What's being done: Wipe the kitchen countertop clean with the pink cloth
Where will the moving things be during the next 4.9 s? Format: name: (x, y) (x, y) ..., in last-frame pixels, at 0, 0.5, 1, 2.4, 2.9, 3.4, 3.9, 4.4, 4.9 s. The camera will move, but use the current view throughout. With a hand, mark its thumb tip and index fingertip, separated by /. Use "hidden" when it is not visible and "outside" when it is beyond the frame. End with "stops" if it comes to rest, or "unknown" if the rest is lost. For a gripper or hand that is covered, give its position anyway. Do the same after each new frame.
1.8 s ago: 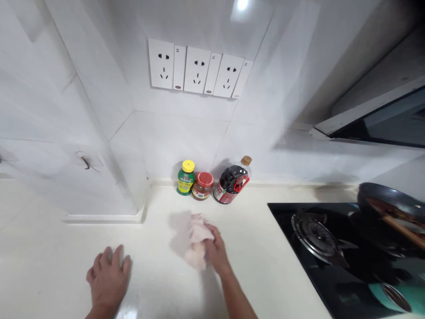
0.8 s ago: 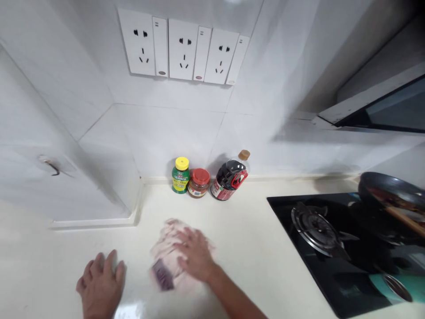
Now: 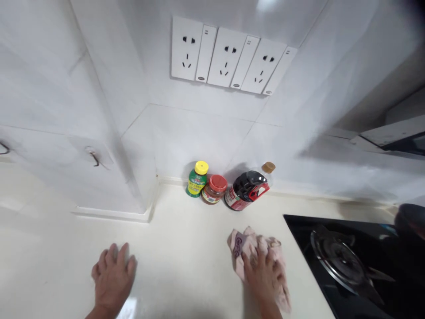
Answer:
pink cloth with purple patch: (259, 261) (172, 230) (170, 202) hidden (147, 291) (188, 254) (145, 271) (304, 276) (188, 284)
left hand: (129, 258)/(124, 248) (128, 261)/(124, 249) (128, 262)/(126, 249) (130, 259)/(124, 249) (124, 261)/(123, 251) (126, 260)/(125, 253) (119, 260)/(122, 253) (126, 256)/(125, 250) (130, 256)/(127, 249)
right hand: (245, 255)/(260, 242) (166, 237)/(169, 223) (159, 210)/(159, 199) unknown

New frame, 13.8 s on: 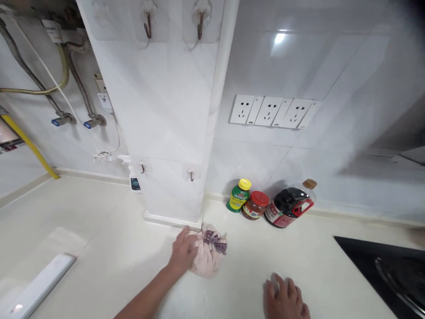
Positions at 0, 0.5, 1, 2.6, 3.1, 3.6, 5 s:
pink cloth with purple patch: (208, 249) (198, 245) (215, 210) (214, 177) (218, 160) (223, 144) (225, 221)
left hand: (194, 247)/(196, 238) (153, 252)/(153, 240) stops
right hand: (272, 281)/(277, 275) (187, 266)/(192, 247) (212, 219)/(210, 208) (213, 165)/(208, 162) unknown

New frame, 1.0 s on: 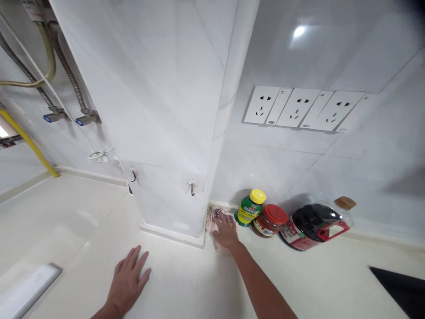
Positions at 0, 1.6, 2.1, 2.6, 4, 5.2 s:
pink cloth with purple patch: (220, 222) (220, 189) (227, 168) (233, 148) (231, 238) (234, 285)
right hand: (215, 233)/(213, 219) (220, 175)/(213, 170) unknown

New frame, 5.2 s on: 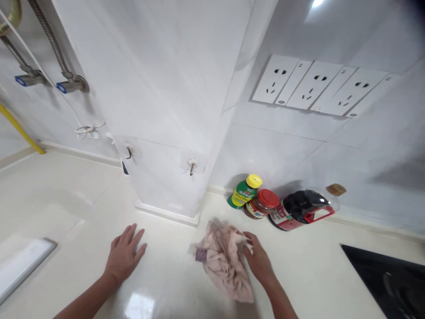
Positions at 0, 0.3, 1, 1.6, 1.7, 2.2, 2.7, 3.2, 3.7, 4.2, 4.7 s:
pink cloth with purple patch: (224, 259) (222, 256) (231, 231) (208, 248) (189, 268) (261, 249) (244, 265) (148, 236) outside outside (130, 266)
left hand: (142, 245)/(142, 232) (142, 244)/(142, 231) (143, 245)/(143, 231) (142, 245)/(142, 232) (142, 245)/(142, 232) (143, 245)/(143, 232) (138, 257)/(140, 244) outside outside outside outside
right hand: (222, 250)/(227, 241) (206, 266)/(209, 250) (228, 234)/(226, 221) (196, 256)/(196, 236) (175, 292)/(176, 264) (257, 252)/(262, 241) (232, 264)/(241, 255) (135, 244)/(146, 227) outside outside (111, 279)/(125, 255)

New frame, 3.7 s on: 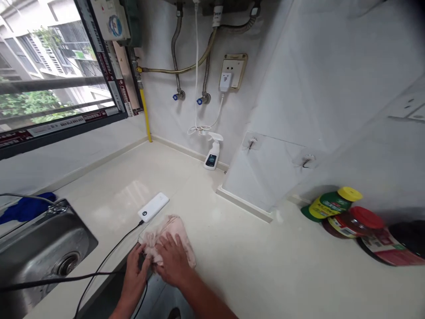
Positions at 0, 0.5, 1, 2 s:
pink cloth with purple patch: (168, 244) (292, 310) (218, 225) outside
left hand: (149, 256)/(146, 246) (171, 261)/(172, 251) (152, 265)/(152, 255) (212, 257)/(213, 250)
right hand: (154, 269)/(154, 246) outside/(290, 305) (207, 228)/(213, 217) outside

